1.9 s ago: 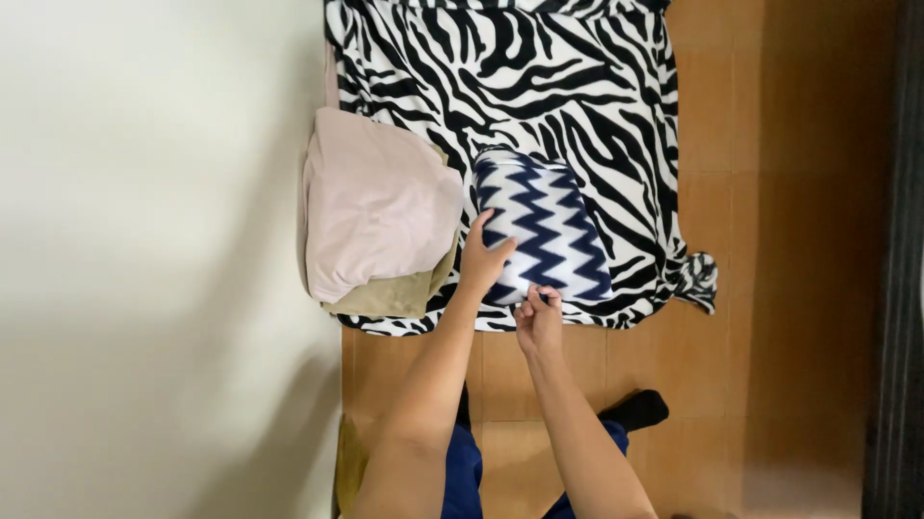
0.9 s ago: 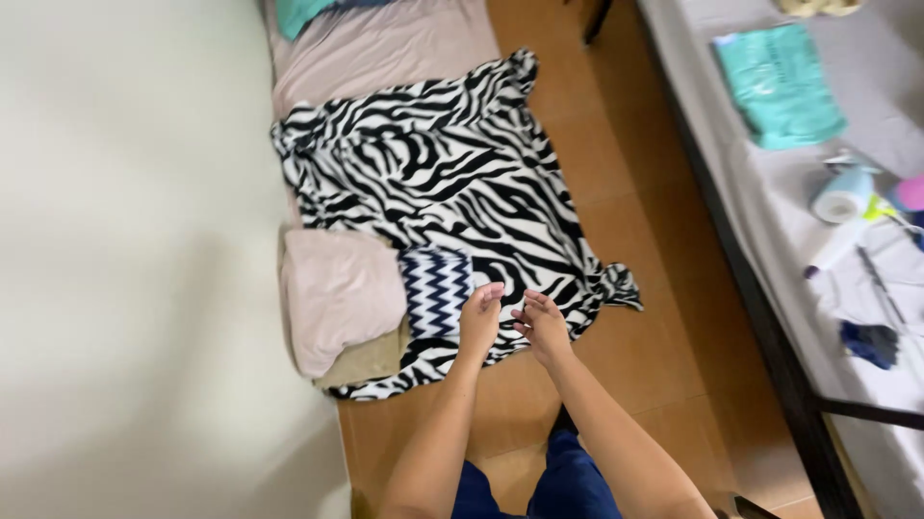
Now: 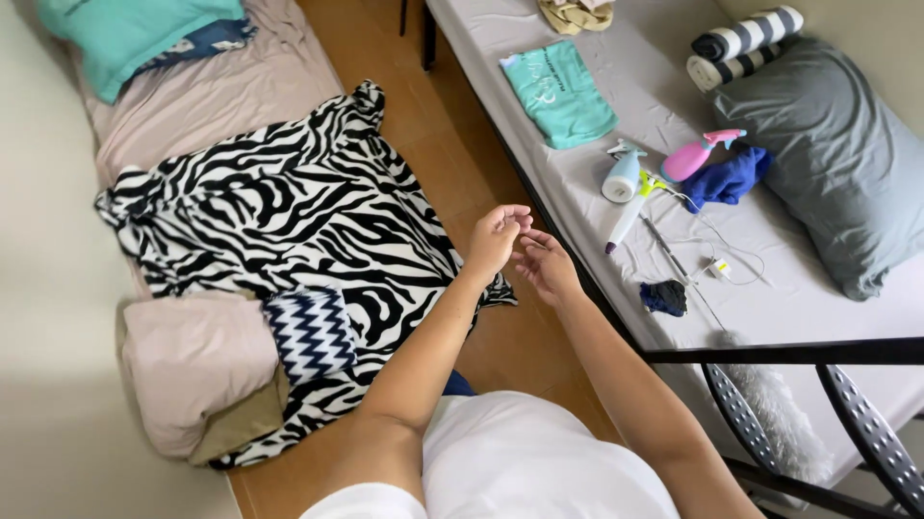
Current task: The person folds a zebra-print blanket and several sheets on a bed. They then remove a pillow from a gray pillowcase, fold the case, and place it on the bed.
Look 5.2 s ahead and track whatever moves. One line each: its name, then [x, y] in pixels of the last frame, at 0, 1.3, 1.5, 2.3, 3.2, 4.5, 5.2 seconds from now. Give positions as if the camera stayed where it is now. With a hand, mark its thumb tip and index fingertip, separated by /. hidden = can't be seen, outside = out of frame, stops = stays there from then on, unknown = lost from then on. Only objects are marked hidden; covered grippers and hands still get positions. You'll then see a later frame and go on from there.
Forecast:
pink spray bottle: [692, 157] [692, 157] [692, 157] [692, 157] [692, 157] [692, 157] [785, 185]
left hand: [515, 222]/[526, 211] [597, 69]/[602, 66] [629, 62]/[630, 63] [658, 40]/[659, 44] [629, 8]/outside [734, 73]/[739, 77] [788, 165]/[801, 173]
right hand: [530, 245]/[527, 233] [595, 120]/[597, 116] [625, 108]/[629, 106] [652, 83]/[652, 88] [632, 39]/[630, 53] [711, 133]/[709, 145] [790, 176]/[797, 184]

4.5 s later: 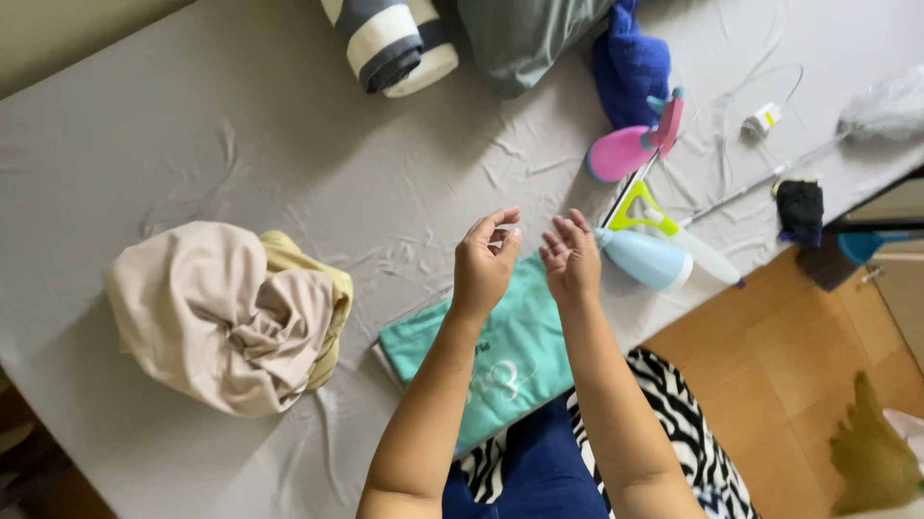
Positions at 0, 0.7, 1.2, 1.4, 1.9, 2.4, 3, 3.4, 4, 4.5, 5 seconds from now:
pink spray bottle: [632, 147] [682, 131] [750, 73] [760, 80] [797, 59] stops
royal blue cleaning cloth: [631, 72] [631, 72] [603, 113] [672, 117] [729, 141] stops
gray pillowcase: [531, 32] [531, 32] [531, 32] [531, 32] [531, 32] outside [610, 70] [481, 187] [420, 252] [433, 240] [427, 234]
left hand: [516, 234]/[517, 214] [689, 123]/[704, 97] [638, 116]/[632, 75] [683, 127]/[700, 91] outside outside/[582, 24] [703, 134]/[687, 154] [558, 303]/[552, 329] [366, 428]/[353, 414] [537, 346]/[496, 310] [539, 358]/[468, 346]
right hand: [565, 229]/[566, 216] [701, 118]/[707, 99] [752, 64]/[770, 49] [764, 73]/[789, 57] [661, 82]/[650, 74] [667, 49]/[637, 71] [672, 125]/[644, 115] [659, 215]/[616, 192] [485, 351]/[473, 356] [647, 225]/[646, 219] [645, 216]/[616, 206]

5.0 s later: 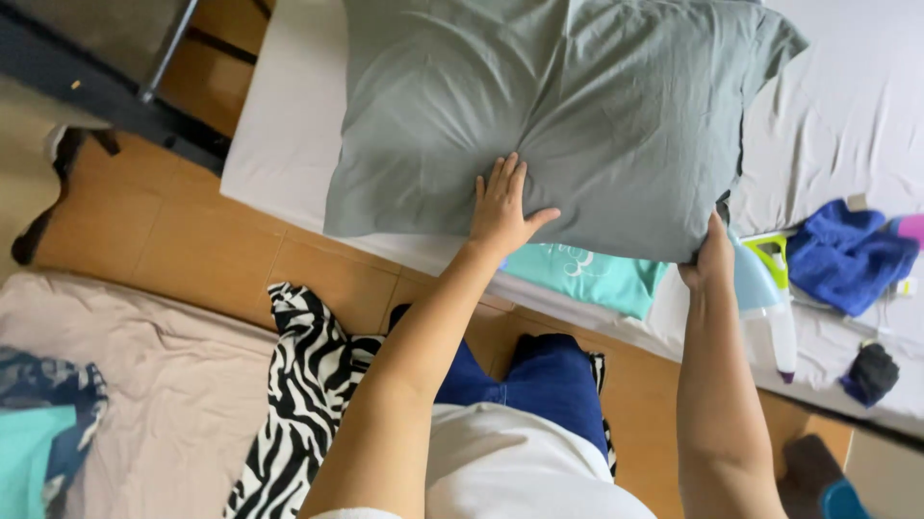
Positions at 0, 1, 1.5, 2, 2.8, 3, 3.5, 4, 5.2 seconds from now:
gray pillowcase: [549, 123] outside outside [615, 498] outside outside outside outside outside
white pillow: hidden hidden hidden hidden [508, 441] [475, 499] outside outside outside
left hand: [555, 212]/[521, 158] [618, 388]/[558, 359] [538, 480]/[529, 478] outside [287, 488]/[301, 454] outside outside outside outside
right hand: [712, 206]/[694, 202] [514, 386]/[494, 368] [638, 410]/[618, 398] [556, 276]/[546, 268] [540, 513]/[523, 476] [486, 506]/[499, 471] outside outside [520, 499]/[549, 504]

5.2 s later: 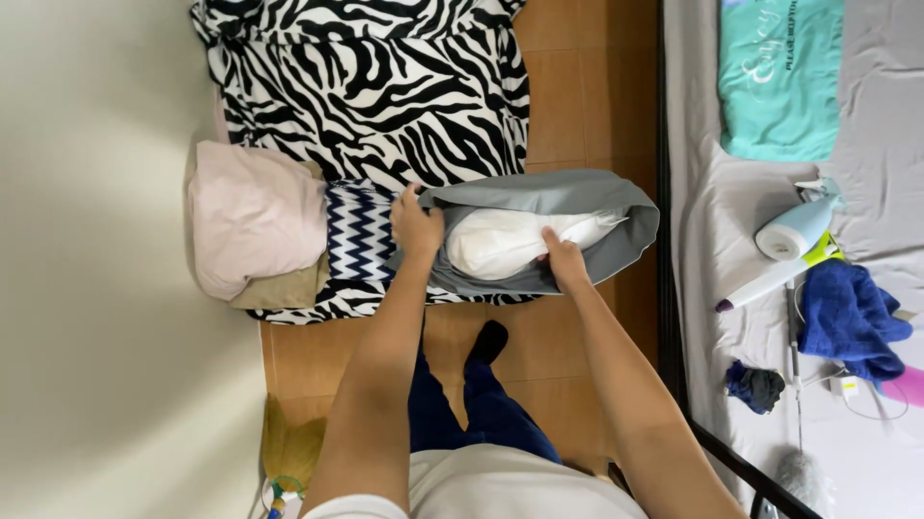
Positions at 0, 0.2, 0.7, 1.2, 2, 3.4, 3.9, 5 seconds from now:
gray pillowcase: [541, 231] [535, 222] [514, 216] [494, 227] [521, 251] [555, 272] [527, 304] [518, 314]
white pillow: [520, 239] [512, 232] [482, 243] [481, 248] [518, 265] [554, 231] [537, 259] [527, 264]
left hand: [432, 210]/[414, 185] [540, 225]/[545, 213] [534, 231]/[530, 223] [487, 255]/[487, 248] [549, 221]/[548, 202] [428, 219]/[421, 205] [423, 217]/[406, 195] [592, 241]/[609, 234]
right hand: [546, 228]/[543, 258] [540, 223]/[532, 251] [577, 219]/[579, 220] [594, 205]/[575, 213] [555, 228]/[560, 274] [648, 261]/[635, 269] [634, 274]/[627, 290] [622, 301]/[622, 307]

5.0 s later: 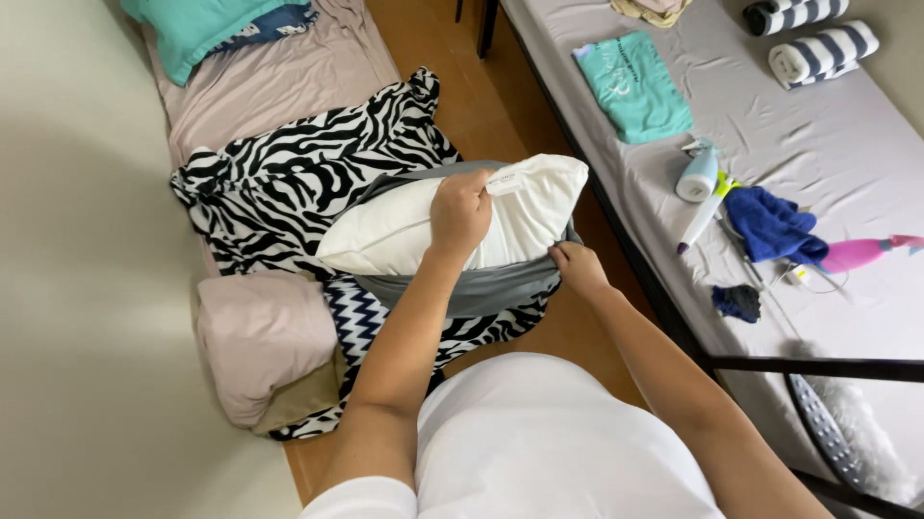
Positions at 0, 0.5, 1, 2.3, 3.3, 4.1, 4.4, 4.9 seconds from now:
gray pillowcase: [476, 277] [484, 270] [522, 282] [389, 266] [373, 234] [384, 224] [384, 221] [439, 281]
white pillow: [455, 219] [456, 226] [552, 198] [470, 262] [455, 246] [448, 222] [456, 218] [444, 212]
left hand: [487, 188]/[493, 178] [509, 204]/[521, 195] [431, 165]/[420, 156] [418, 249]/[427, 247] [392, 226]/[387, 224] [406, 276]/[411, 272] [414, 259]/[415, 251] [411, 238]/[406, 212]
right hand: [552, 248]/[556, 254] [519, 226]/[535, 184] [592, 215]/[594, 222] [483, 264]/[486, 237] [486, 238]/[488, 242] [471, 262]/[505, 241] [494, 250]/[501, 246] [461, 239]/[476, 240]

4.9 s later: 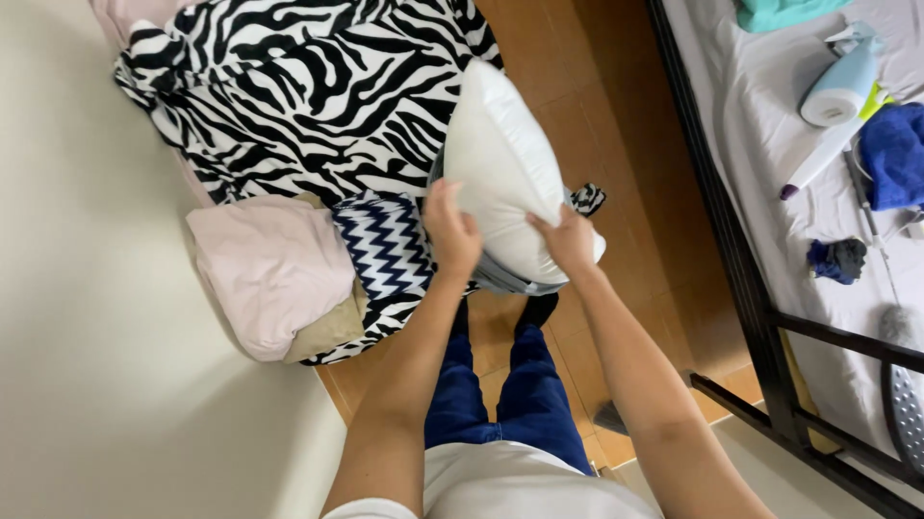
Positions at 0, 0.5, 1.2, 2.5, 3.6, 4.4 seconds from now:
gray pillowcase: [494, 271] [483, 247] [563, 208] [687, 225] [683, 131] [711, 193]
white pillow: [505, 173] [511, 165] [477, 175] [466, 254] [421, 238] [427, 192]
left hand: [461, 214]/[456, 181] [540, 214]/[551, 196] [477, 180]/[472, 171] [513, 204]/[478, 222] [384, 115]/[362, 146] [532, 241]/[537, 227]
right hand: [528, 217]/[546, 215] [601, 232]/[606, 217] [591, 223]/[584, 217] [638, 196]/[660, 188] [640, 160]/[620, 143] [609, 167]/[586, 154]

